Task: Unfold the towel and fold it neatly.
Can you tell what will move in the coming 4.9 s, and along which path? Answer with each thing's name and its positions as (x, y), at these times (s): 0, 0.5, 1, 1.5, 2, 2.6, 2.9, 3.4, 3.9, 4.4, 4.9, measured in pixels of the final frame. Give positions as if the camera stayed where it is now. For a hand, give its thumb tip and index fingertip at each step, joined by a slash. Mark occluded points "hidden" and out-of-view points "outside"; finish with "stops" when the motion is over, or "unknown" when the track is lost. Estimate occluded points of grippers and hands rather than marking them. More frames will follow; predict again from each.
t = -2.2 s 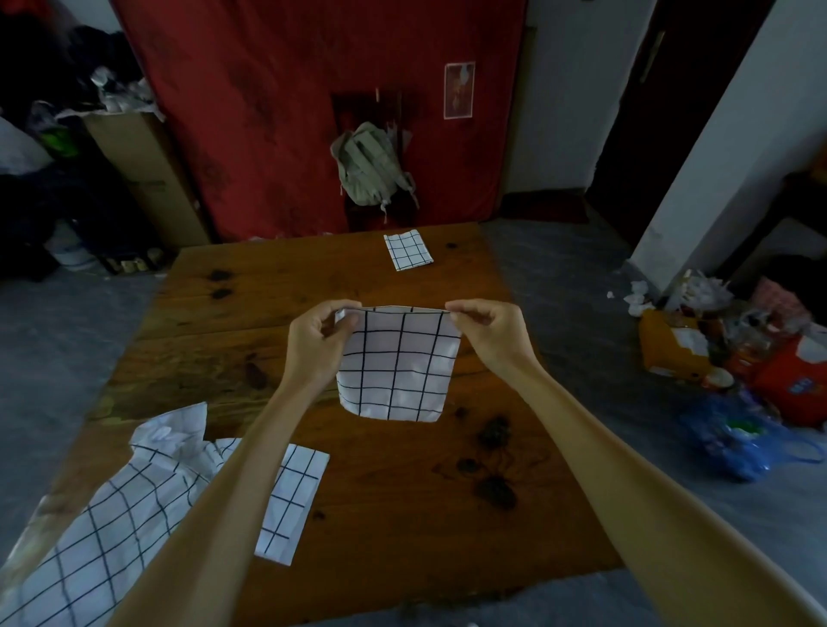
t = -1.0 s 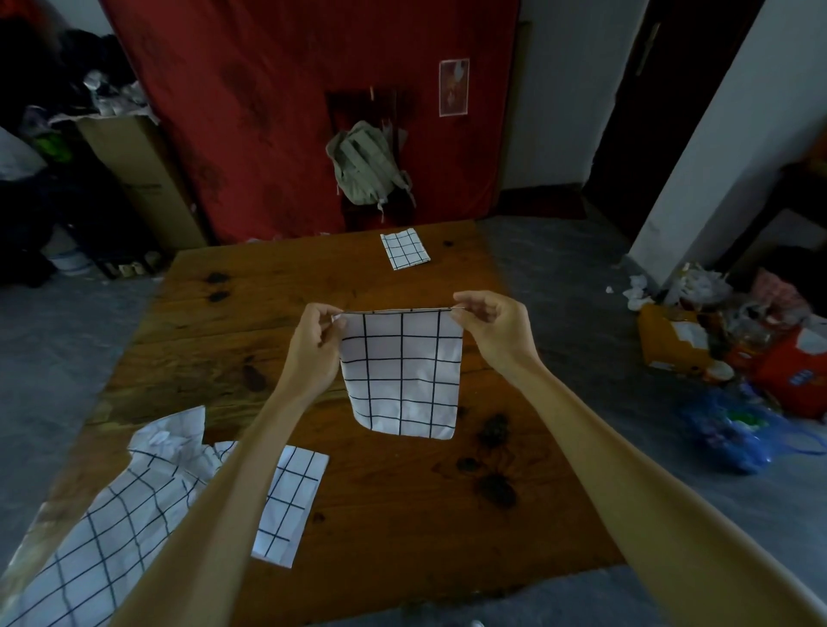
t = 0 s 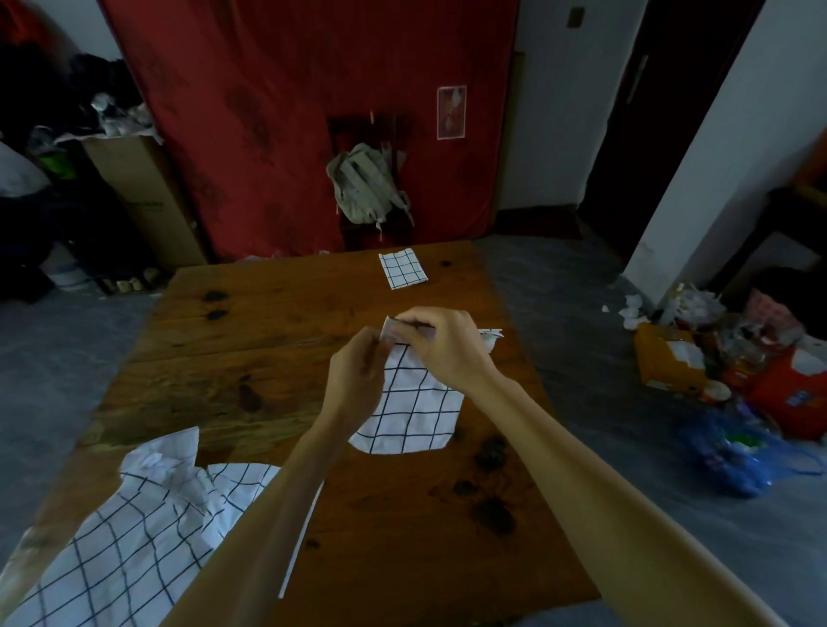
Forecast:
white grid-pattern towel: (416, 392) (406, 398) (430, 387) (468, 371) (456, 365) (452, 361) (457, 347) (424, 363) (416, 351) (418, 343) (416, 350)
left hand: (389, 341)/(391, 355) (369, 350)/(369, 353) (351, 365)/(354, 382) (354, 357)/(359, 368) (364, 369)/(382, 388) (364, 351)/(376, 357) (345, 356)/(364, 369) (421, 319)/(423, 326) (397, 295)/(409, 311) (367, 299)/(382, 301) (386, 300)/(396, 292)
right hand: (392, 327)/(388, 322) (414, 310)/(413, 322) (448, 300)/(446, 311) (471, 291)/(466, 286) (485, 287)/(478, 301) (505, 295)/(499, 310) (505, 289)/(498, 303) (443, 306)/(439, 296) (442, 308)/(440, 298) (463, 303)/(465, 272) (462, 304)/(461, 273)

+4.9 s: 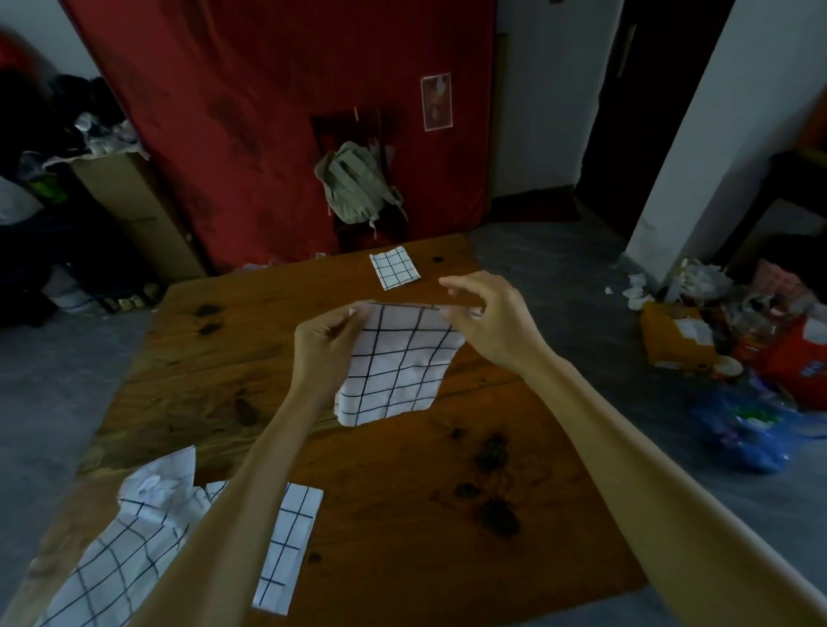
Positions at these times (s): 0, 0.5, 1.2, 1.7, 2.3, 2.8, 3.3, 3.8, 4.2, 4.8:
white grid-pattern towel: (398, 359) (394, 378) (424, 359) (454, 351) (440, 370) (416, 348) (432, 355) (433, 355) (414, 340) (415, 348)
left hand: (362, 310)/(372, 301) (372, 322)/(382, 327) (358, 340)/(358, 347) (412, 344)/(408, 313) (420, 337)/(418, 342) (381, 318)/(416, 303) (406, 299)/(413, 292) (409, 304)/(407, 289) (391, 317)/(388, 311) (372, 309)/(374, 294)
right hand: (442, 308)/(440, 275) (384, 312)/(382, 302) (457, 264)/(453, 262) (448, 267)/(446, 267) (432, 281)/(429, 279) (426, 314)/(418, 287) (425, 317)/(425, 312) (436, 301)/(431, 304) (437, 298)/(432, 300) (453, 292)/(438, 299)

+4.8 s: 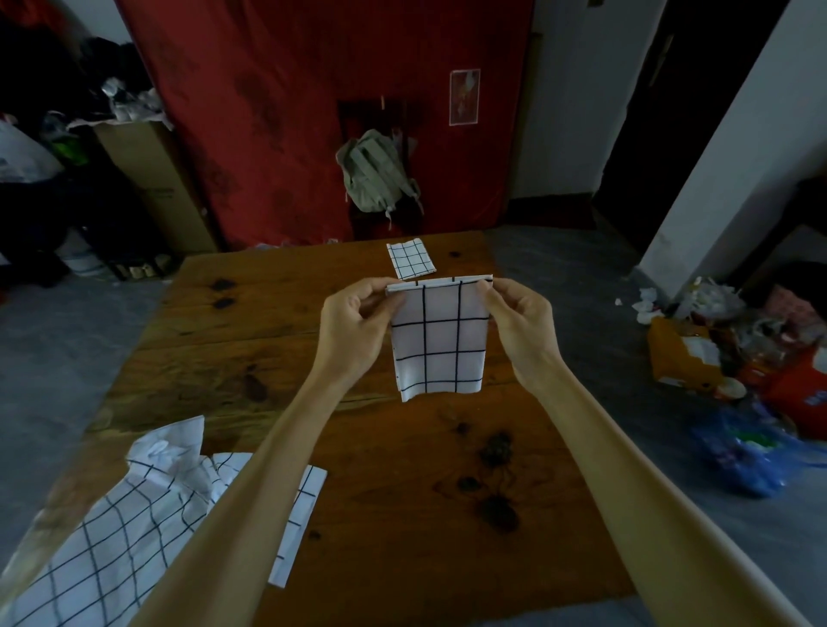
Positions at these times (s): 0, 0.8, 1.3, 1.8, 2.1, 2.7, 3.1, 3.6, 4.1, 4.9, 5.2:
white grid-pattern towel: (439, 336) (448, 352) (431, 359) (426, 351) (414, 342) (421, 364) (417, 356) (351, 316) (392, 342) (374, 427) (422, 444)
left hand: (400, 294)/(403, 280) (440, 296)/(441, 293) (419, 271)/(419, 277) (400, 259)/(400, 267) (375, 255)/(377, 257) (409, 272)/(415, 276) (398, 263)/(400, 267) (362, 242)/(368, 242) (380, 290)/(366, 248) (343, 417)/(343, 404) (389, 436)/(385, 417)
right hand: (481, 284)/(466, 291) (456, 297)/(449, 292) (440, 299)/(433, 298) (448, 309)/(444, 312) (461, 324)/(461, 332) (428, 286)/(433, 314) (441, 306)/(447, 326) (472, 342)/(473, 369) (409, 308)/(407, 305) (406, 414)/(404, 409) (454, 422)/(451, 418)

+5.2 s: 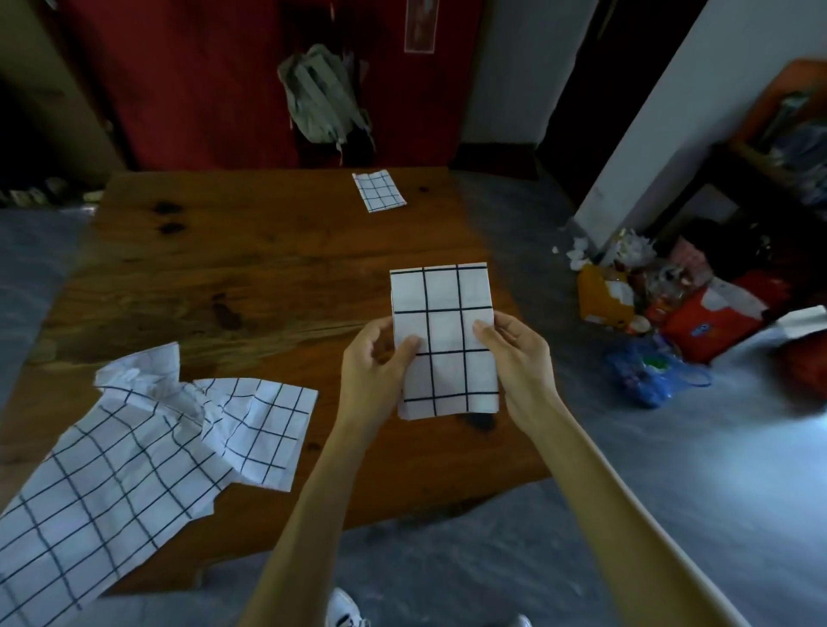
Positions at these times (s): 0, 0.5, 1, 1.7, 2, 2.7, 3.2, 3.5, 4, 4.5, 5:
white grid-pattern towel: (445, 340) (703, 350) (758, 297) (629, 184) (594, 153) (514, 100) (443, 73) (401, 69) (356, 64) (319, 106) (303, 175)
left hand: (416, 334)/(407, 319) (707, 343)/(708, 329) (778, 280)/(757, 263) (630, 166)/(612, 158) (597, 135)/(582, 129) (513, 84)/(503, 76) (443, 54)/(431, 48) (401, 50)/(390, 45) (365, 51)/(355, 49) (332, 96)/(327, 93) (318, 165)/(321, 176)
right hand: (473, 321)/(471, 316) (764, 344)/(763, 315) (814, 299)/(820, 270) (657, 171)/(656, 155) (614, 138)/(611, 125) (526, 84)/(518, 73) (448, 57)/(439, 49) (402, 52)/(390, 48) (349, 45)/(330, 39) (304, 87)/(288, 89) (285, 162)/(279, 173)

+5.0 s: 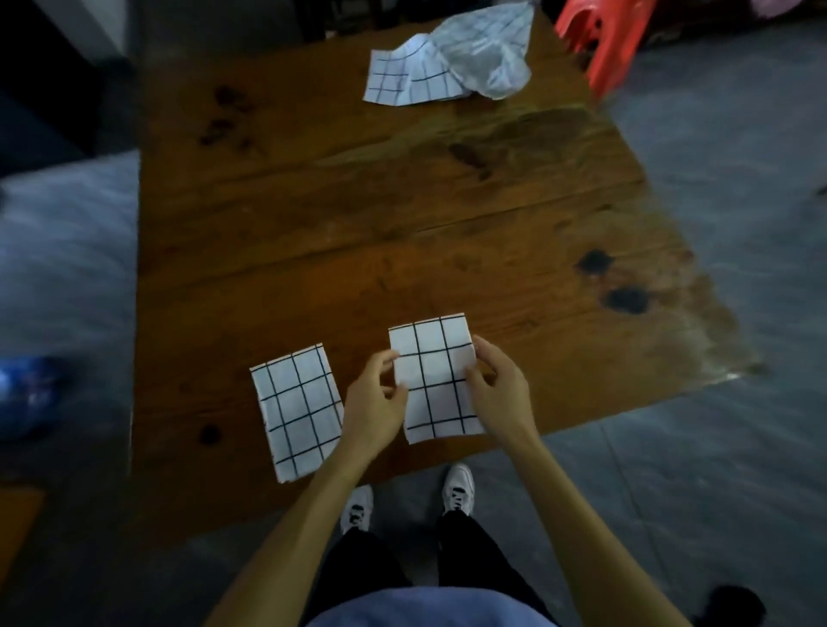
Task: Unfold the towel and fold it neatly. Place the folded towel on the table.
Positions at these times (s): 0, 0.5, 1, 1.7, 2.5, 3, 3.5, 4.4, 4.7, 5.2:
left hand: (406, 380)/(395, 345) (359, 380)/(344, 356) outside unknown
right hand: (469, 363)/(470, 334) (446, 363)/(450, 333) outside unknown

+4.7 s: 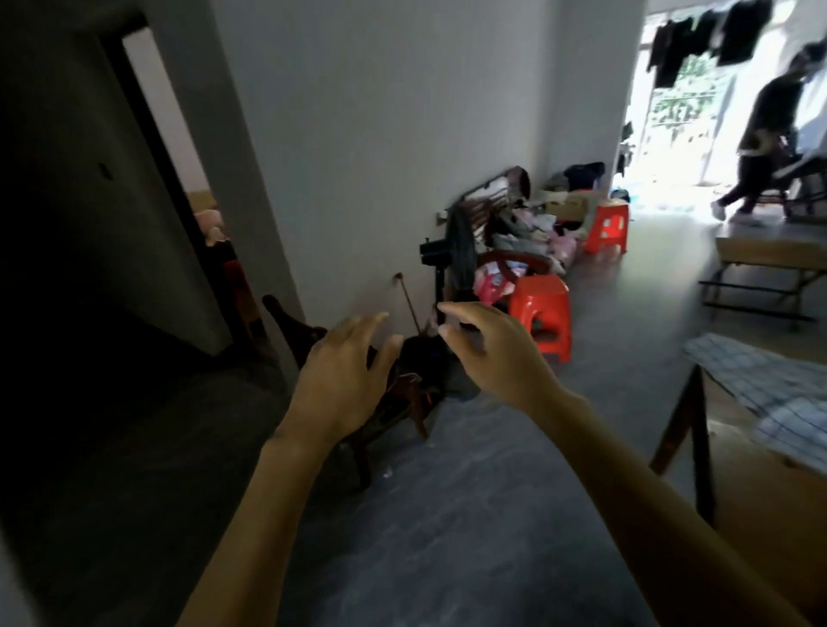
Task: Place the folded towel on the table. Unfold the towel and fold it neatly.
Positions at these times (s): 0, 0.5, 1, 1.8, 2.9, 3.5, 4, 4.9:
white grid-pattern towel: (762, 375) (762, 375) (762, 375) (762, 375) (759, 368) (784, 342) (812, 316) outside
left hand: (401, 335)/(388, 310) (552, 265)/(548, 260) (660, 282)/(667, 280) (756, 348)/(772, 344) (737, 380)/(740, 382) (801, 320)/(797, 329) outside outside
right hand: (441, 328)/(438, 306) (583, 280)/(587, 270) (693, 295)/(706, 291) (790, 354)/(804, 360) (787, 363)/(797, 367) (815, 320)/outside outside outside

